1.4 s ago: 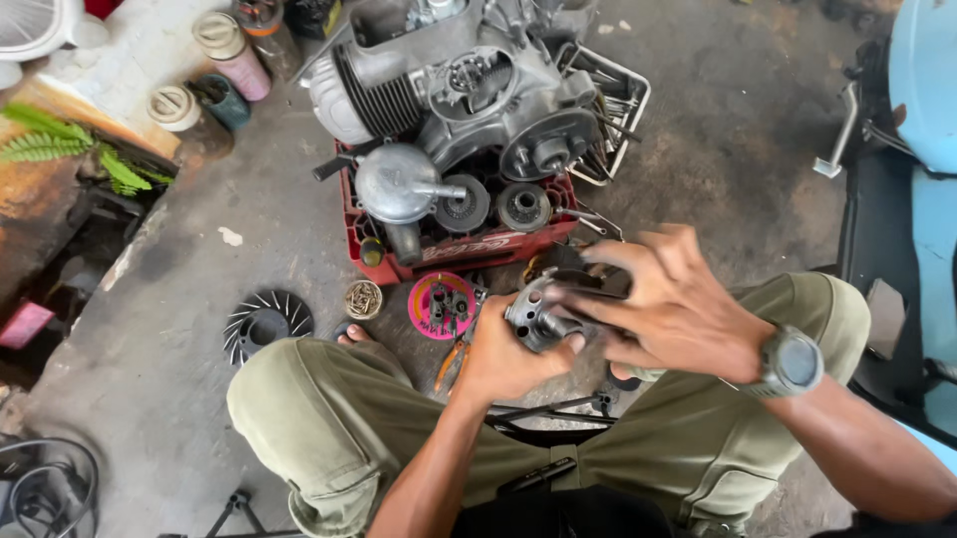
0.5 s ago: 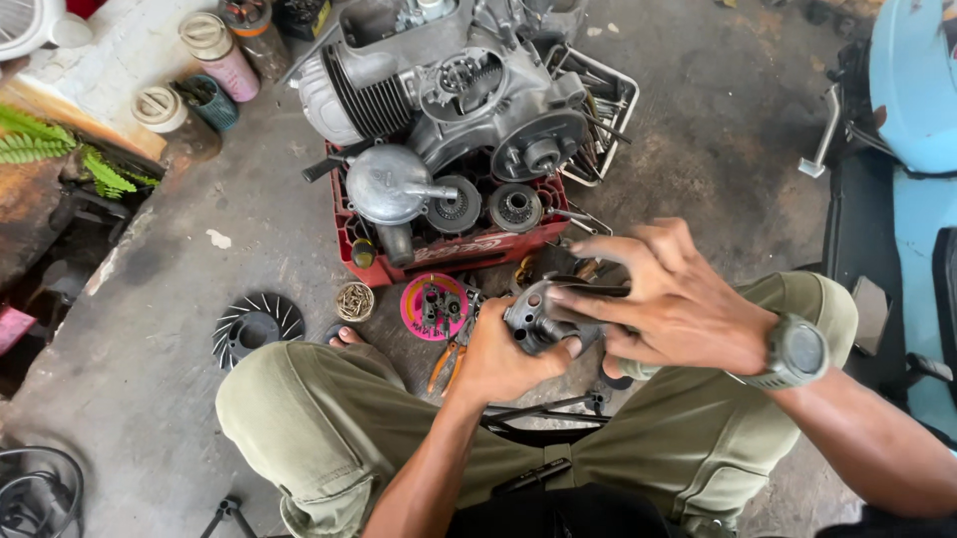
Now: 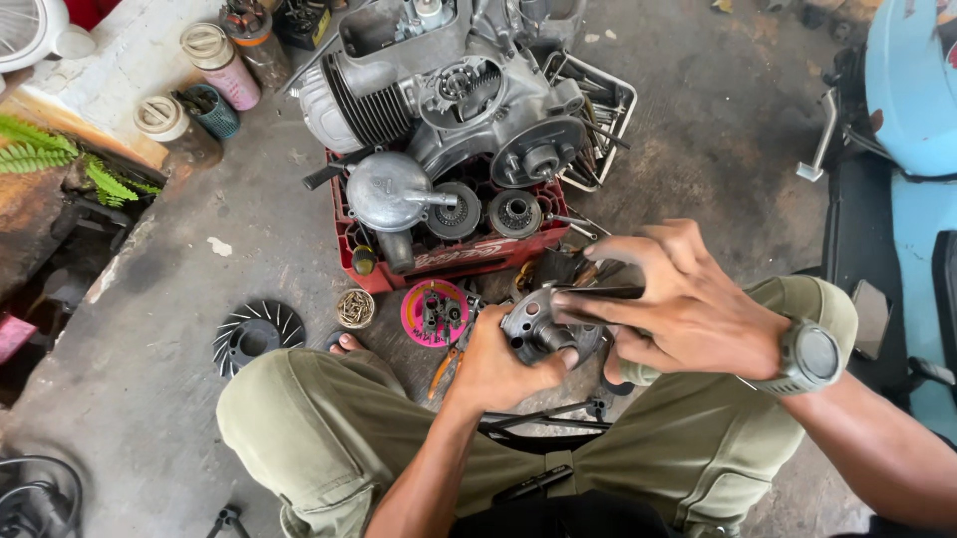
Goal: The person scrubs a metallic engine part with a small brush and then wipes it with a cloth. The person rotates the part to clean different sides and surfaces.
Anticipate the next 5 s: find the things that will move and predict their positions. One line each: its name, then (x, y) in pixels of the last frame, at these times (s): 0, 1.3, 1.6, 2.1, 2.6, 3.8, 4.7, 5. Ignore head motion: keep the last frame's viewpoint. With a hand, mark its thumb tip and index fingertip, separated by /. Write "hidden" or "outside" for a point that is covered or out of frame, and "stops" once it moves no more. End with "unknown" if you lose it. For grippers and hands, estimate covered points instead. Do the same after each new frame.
left hand: (569, 361)/(568, 340) (570, 357)/(570, 341) (571, 360)/(566, 342) (578, 360)/(568, 343) (579, 360)/(553, 356) (581, 357)/(560, 355) (581, 360)/(568, 355) (577, 359)/(577, 343)
right hand: (606, 345)/(565, 309) (601, 348)/(572, 303) (603, 352)/(576, 301) (605, 334)/(583, 310) (588, 324)/(566, 303) (590, 369)/(560, 305) (608, 329)/(574, 298) (609, 333)/(574, 302)

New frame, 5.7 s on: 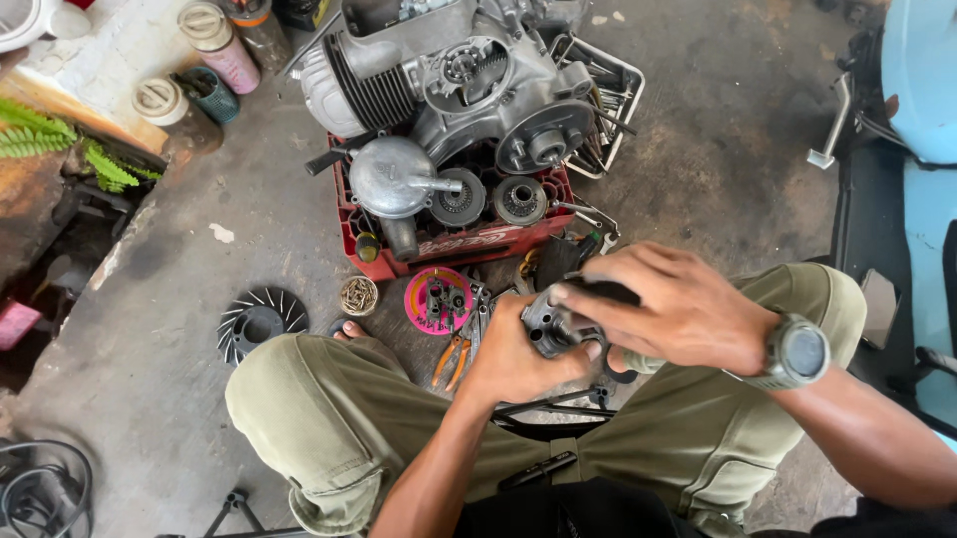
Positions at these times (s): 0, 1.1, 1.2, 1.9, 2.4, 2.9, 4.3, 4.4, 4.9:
round perforated metal engine part with shaft: (559, 320) (549, 311) (551, 312) (545, 308) (533, 292) (534, 295) (530, 292) (534, 296) (518, 286)
folded reddish-brown sandpaper: (589, 300) (618, 294) (613, 294) (599, 292) (635, 287) (599, 286) (592, 290) (583, 284) (591, 289)
left hand: (594, 352)/(575, 346) (573, 347)/(573, 320) (576, 352)/(576, 332) (566, 344)/(560, 330) (549, 321)/(545, 287) (582, 325)/(538, 307) (579, 317)/(543, 316) (572, 325)/(536, 322) (561, 315)/(521, 307)
right hand: (593, 344)/(566, 299) (616, 329)/(591, 287) (601, 337)/(578, 281) (601, 312)/(570, 276) (635, 315)/(616, 285) (596, 309)/(576, 281) (583, 337)/(565, 282) (577, 337)/(554, 271) (581, 353)/(559, 277)

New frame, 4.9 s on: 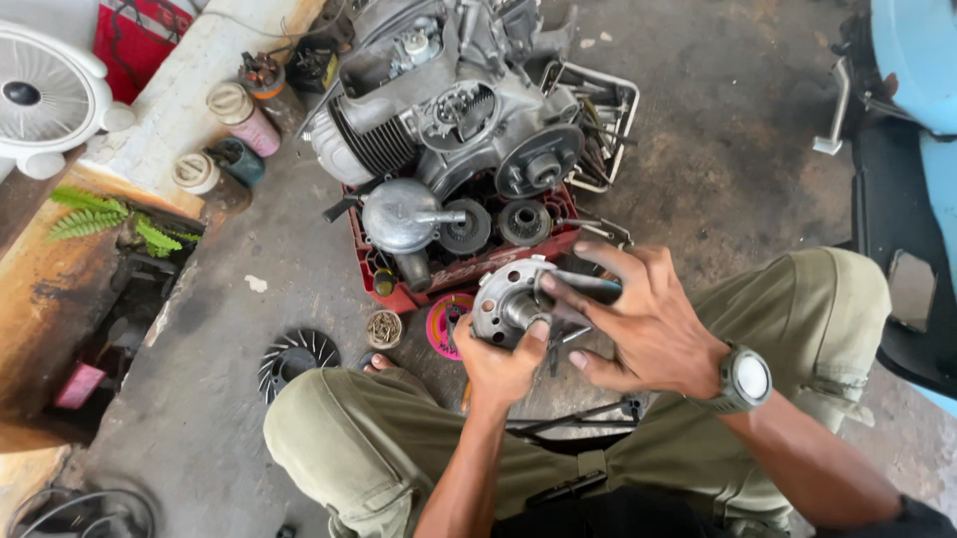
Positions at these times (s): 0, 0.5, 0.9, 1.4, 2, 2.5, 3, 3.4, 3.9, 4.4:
round perforated metal engine part with shaft: (516, 305) (509, 305) (511, 305) (504, 306) (508, 295) (543, 279) (540, 189) (560, 169) (525, 145) (531, 133)
folded reddish-brown sandpaper: (574, 300) (567, 304) (563, 298) (564, 300) (570, 290) (631, 232) (609, 135) (600, 130) (602, 139) (589, 149)
left hand: (559, 329)/(522, 324) (543, 333)/(515, 326) (562, 328)/(528, 323) (542, 332)/(509, 326) (548, 315)/(522, 321) (480, 262)/(523, 262) (465, 166)/(515, 176) (540, 163)/(549, 122) (497, 149)/(516, 89) (508, 136)/(527, 79)
right hand: (572, 362)/(543, 292) (573, 355)/(540, 290) (570, 342)/(534, 285) (583, 332)/(539, 290) (585, 324)/(542, 289) (657, 253)/(614, 265) (607, 168)/(588, 165) (577, 164)/(585, 173) (599, 172)/(591, 169) (596, 177)/(610, 144)

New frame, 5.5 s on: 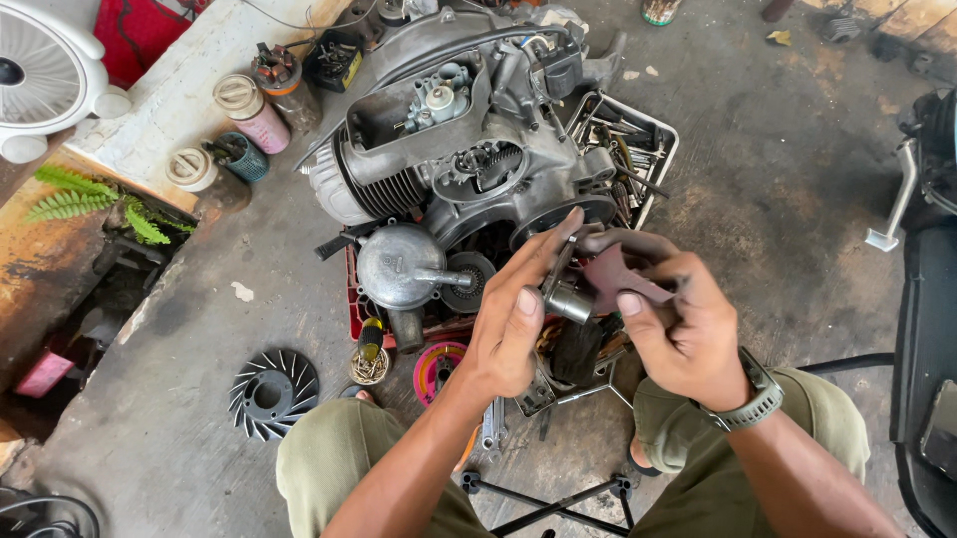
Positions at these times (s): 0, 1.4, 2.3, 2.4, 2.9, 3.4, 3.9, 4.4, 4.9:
round perforated metal engine part with shaft: (559, 287) (541, 302) (537, 295) (536, 297) (528, 296) (531, 294) (541, 295) (521, 279) (520, 281)
folded reddish-brown sandpaper: (616, 279) (596, 284) (582, 279) (582, 280) (575, 275) (576, 274) (604, 286) (635, 292) (635, 290)
left hand: (524, 297)/(576, 219) (494, 280)/(582, 230) (484, 280)/(574, 253) (486, 281)/(571, 260) (474, 296)/(556, 235) (478, 290)/(558, 244) (501, 295)/(553, 220) (481, 254)/(534, 217) (482, 258)/(543, 216)
right hand: (628, 300)/(631, 294) (597, 292)/(614, 281) (581, 302)/(590, 288) (584, 301)/(594, 290) (574, 307)/(612, 281) (571, 291)/(587, 289) (610, 289)/(646, 225) (658, 262)/(619, 278) (634, 278)/(626, 247)

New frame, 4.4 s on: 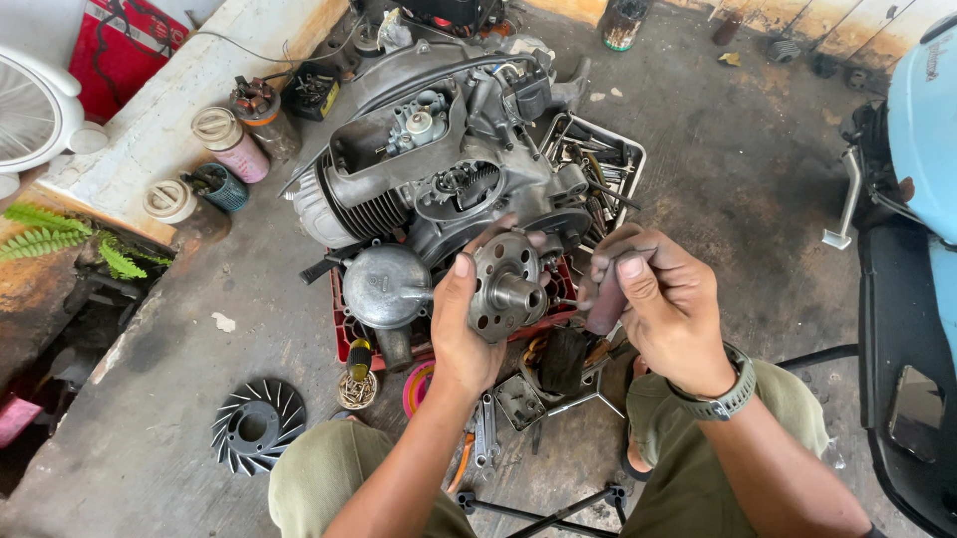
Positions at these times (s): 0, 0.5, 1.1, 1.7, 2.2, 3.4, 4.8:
round perforated metal engine part with shaft: (505, 287) (505, 289) (516, 302) (514, 312) (513, 316) (510, 309) (503, 311)
folded reddish-brown sandpaper: (612, 293) (612, 292) (587, 283) (558, 289) (550, 295) (540, 294) (540, 283)
left hand: (466, 265)/(515, 229) (468, 268)/(523, 228) (472, 293)/(537, 244) (463, 298)/(541, 246) (468, 293)/(542, 283) (450, 288)/(532, 241) (449, 307)/(496, 297)
right hand: (630, 264)/(596, 281) (610, 280)/(601, 252) (579, 309)/(577, 263) (568, 301)/(565, 297) (559, 301)/(566, 306) (556, 299)/(553, 304) (552, 312)/(572, 304)

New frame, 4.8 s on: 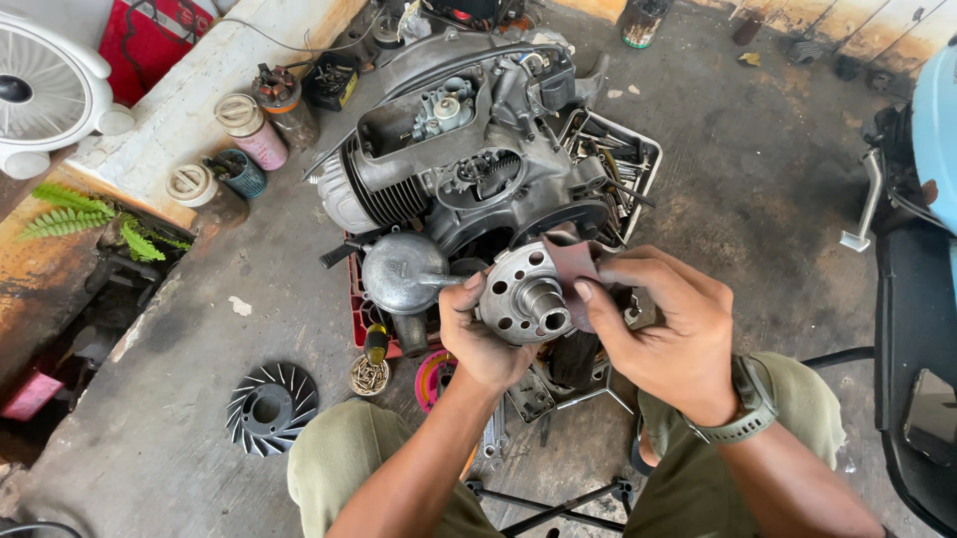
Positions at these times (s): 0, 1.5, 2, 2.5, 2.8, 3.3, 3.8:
round perforated metal engine part with shaft: (528, 294) (518, 295) (525, 296) (538, 308) (542, 312) (547, 326) (555, 324)
folded reddish-brown sandpaper: (571, 263) (563, 279) (573, 292) (562, 297) (564, 301) (547, 311) (552, 314)
left hand: (474, 289)/(521, 281) (466, 293)/(536, 253) (474, 289)/(529, 277) (492, 294)/(538, 298) (500, 294)/(543, 288) (520, 308)/(544, 290) (526, 278)/(578, 284)
right hand: (582, 292)/(603, 284) (574, 286)/(592, 295) (589, 298)/(598, 307) (602, 299)/(603, 306) (600, 286)/(608, 309) (581, 288)/(580, 303) (608, 293)/(580, 306)

